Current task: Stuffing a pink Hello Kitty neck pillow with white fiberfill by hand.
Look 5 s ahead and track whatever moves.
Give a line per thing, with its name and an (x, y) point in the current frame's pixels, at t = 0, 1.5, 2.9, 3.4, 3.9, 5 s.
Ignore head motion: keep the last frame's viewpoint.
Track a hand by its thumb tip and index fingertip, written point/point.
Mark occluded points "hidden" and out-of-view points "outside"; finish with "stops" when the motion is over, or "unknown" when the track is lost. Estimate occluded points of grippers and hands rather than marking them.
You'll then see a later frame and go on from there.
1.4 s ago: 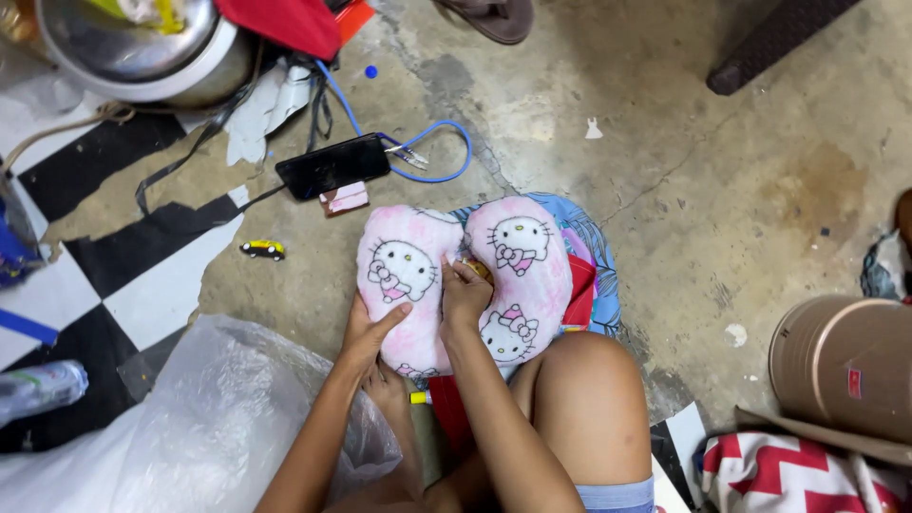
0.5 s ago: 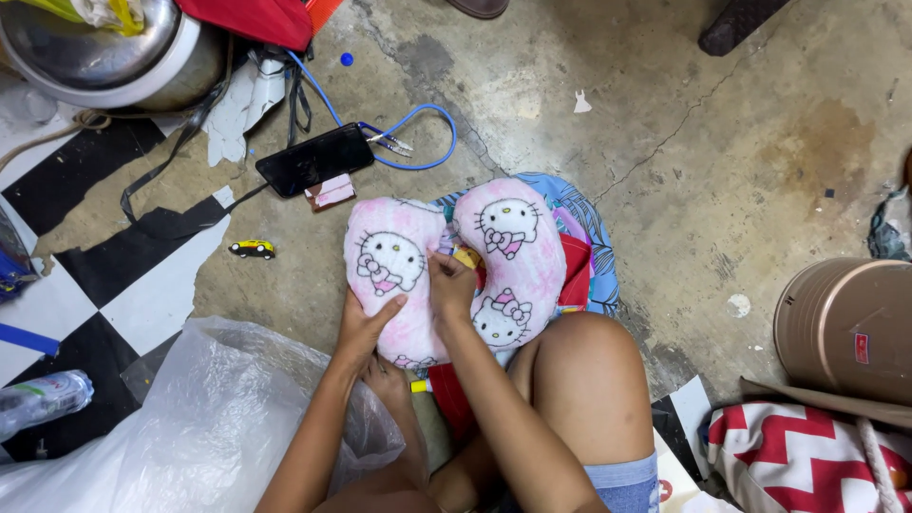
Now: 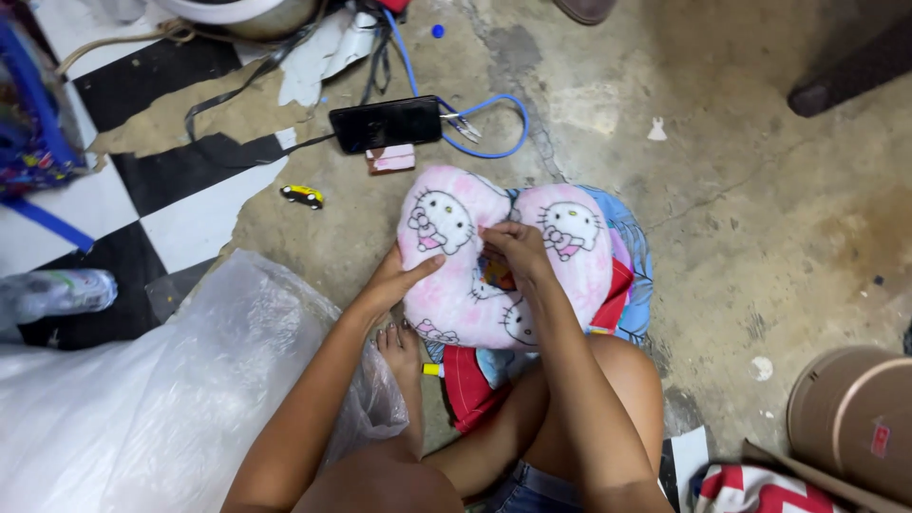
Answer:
left hand: (448, 260)/(424, 230) (461, 293)/(440, 254) (466, 270)/(475, 231) (466, 270)/(472, 233) (479, 282)/(466, 226) (457, 268)/(459, 245)
right hand: (480, 234)/(486, 233) (451, 256)/(449, 259) (482, 251)/(491, 252) (484, 252)/(491, 257) (478, 213)/(455, 227) (461, 243)/(473, 234)

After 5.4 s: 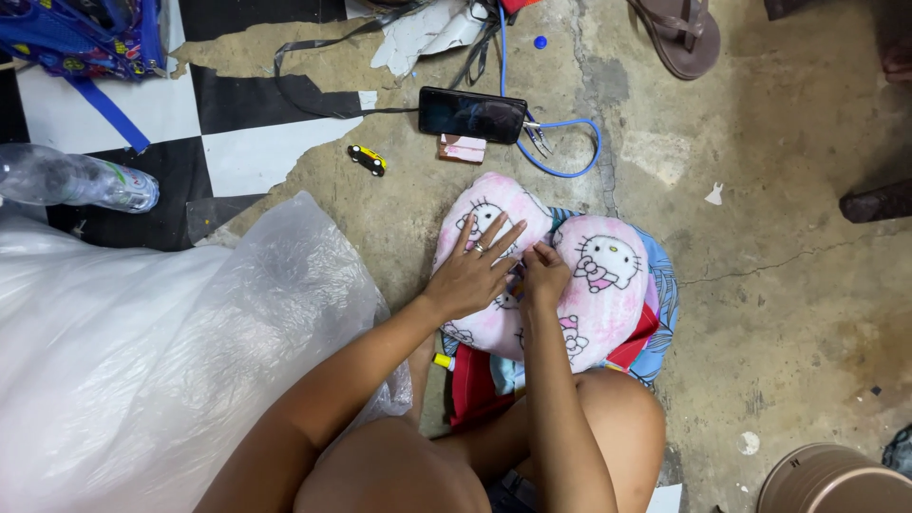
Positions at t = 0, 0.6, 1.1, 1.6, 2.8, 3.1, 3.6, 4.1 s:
pink Hello Kitty neck pillow: (540, 274) (556, 279) (561, 281) (604, 250) (531, 266) (529, 275) (520, 272) (519, 277)
left hand: (508, 271)/(513, 256) (540, 315)/(535, 292) (548, 332)/(545, 309) (491, 251)/(491, 222) (568, 292)/(554, 285) (556, 296)/(550, 292) (547, 290)/(547, 285) (550, 292)/(554, 291)
right hand: (533, 247)/(537, 242) (558, 253)/(564, 251) (557, 250)/(562, 245) (643, 246)/(649, 234) (531, 320)/(529, 320) (633, 357)/(641, 345) (611, 293)/(609, 304) (548, 292)/(543, 287)

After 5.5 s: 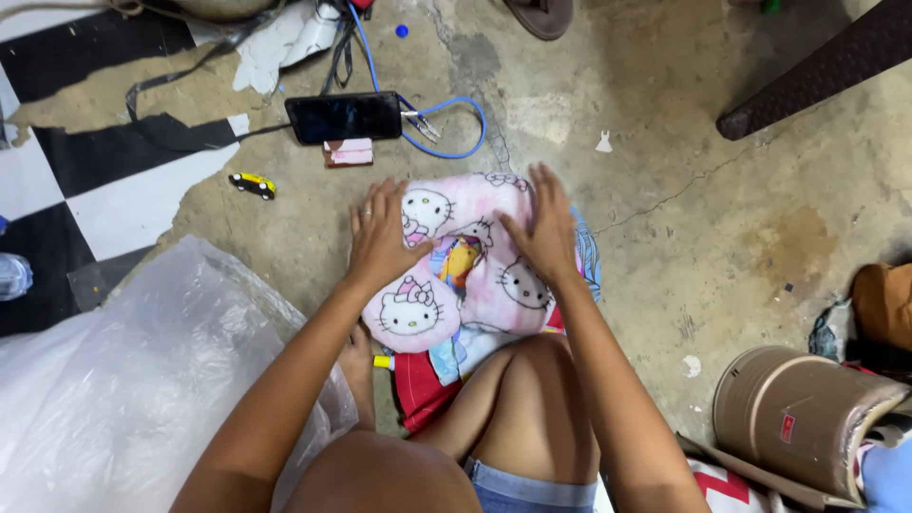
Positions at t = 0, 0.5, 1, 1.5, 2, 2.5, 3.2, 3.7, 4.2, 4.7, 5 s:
pink Hello Kitty neck pillow: (459, 256) (461, 260) (488, 250) (496, 234) (477, 232) (468, 244) (477, 240) (479, 235) (489, 246) stops
left hand: (430, 237)/(401, 181) (426, 223)/(385, 189) (443, 237)/(432, 202) (465, 201)/(441, 166) (524, 234)/(516, 244) (527, 243)/(533, 255) (546, 264)/(547, 257) (542, 276)/(547, 269) (544, 277)/(534, 269) (518, 306)/(515, 298) (532, 303)/(527, 295)
right hand: (501, 208)/(530, 170) (517, 213)/(549, 191) (567, 230)/(570, 191) (600, 207)/(580, 201) (531, 273)/(541, 262) (511, 294)/(524, 291) (512, 313)/(524, 317) (579, 249)/(565, 252) (565, 249)/(573, 252) (553, 293)/(553, 294) (584, 269)/(556, 288)

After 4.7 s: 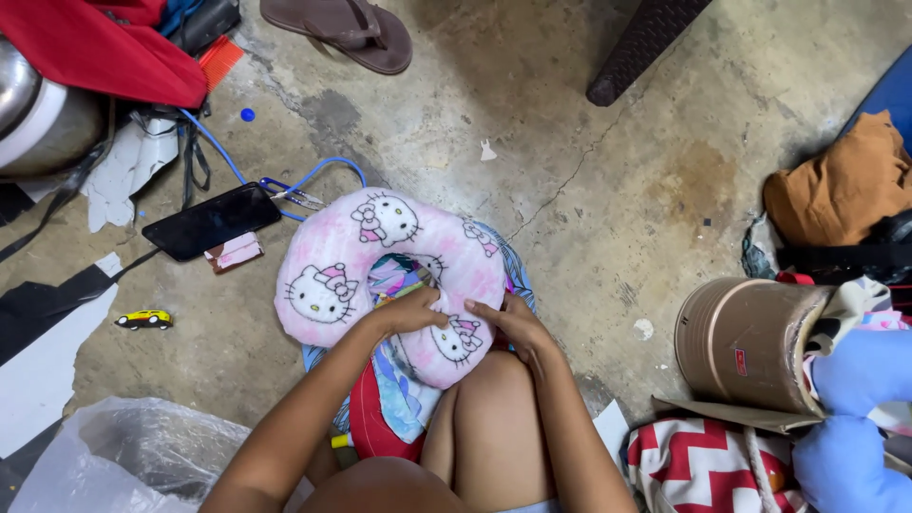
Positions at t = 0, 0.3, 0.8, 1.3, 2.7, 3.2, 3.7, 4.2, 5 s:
pink Hello Kitty neck pillow: (395, 281) (394, 277) (390, 282) (389, 278) (389, 282) (345, 265) (351, 266) (350, 274) (357, 274)
left hand: (446, 323)/(443, 315) (452, 320)/(450, 309) (462, 317)/(467, 307) (461, 304)/(451, 283) (432, 297)/(423, 292) (363, 287)/(361, 284) (373, 337)/(348, 294) (395, 352)/(352, 306) (375, 323)/(355, 311)
right hand: (468, 303)/(474, 300) (487, 270)/(476, 292) (486, 264)/(470, 288) (474, 300)/(480, 292) (458, 303)/(477, 298) (433, 278)/(454, 248) (358, 289)/(365, 278) (381, 320)/(362, 300) (373, 280)/(373, 280)

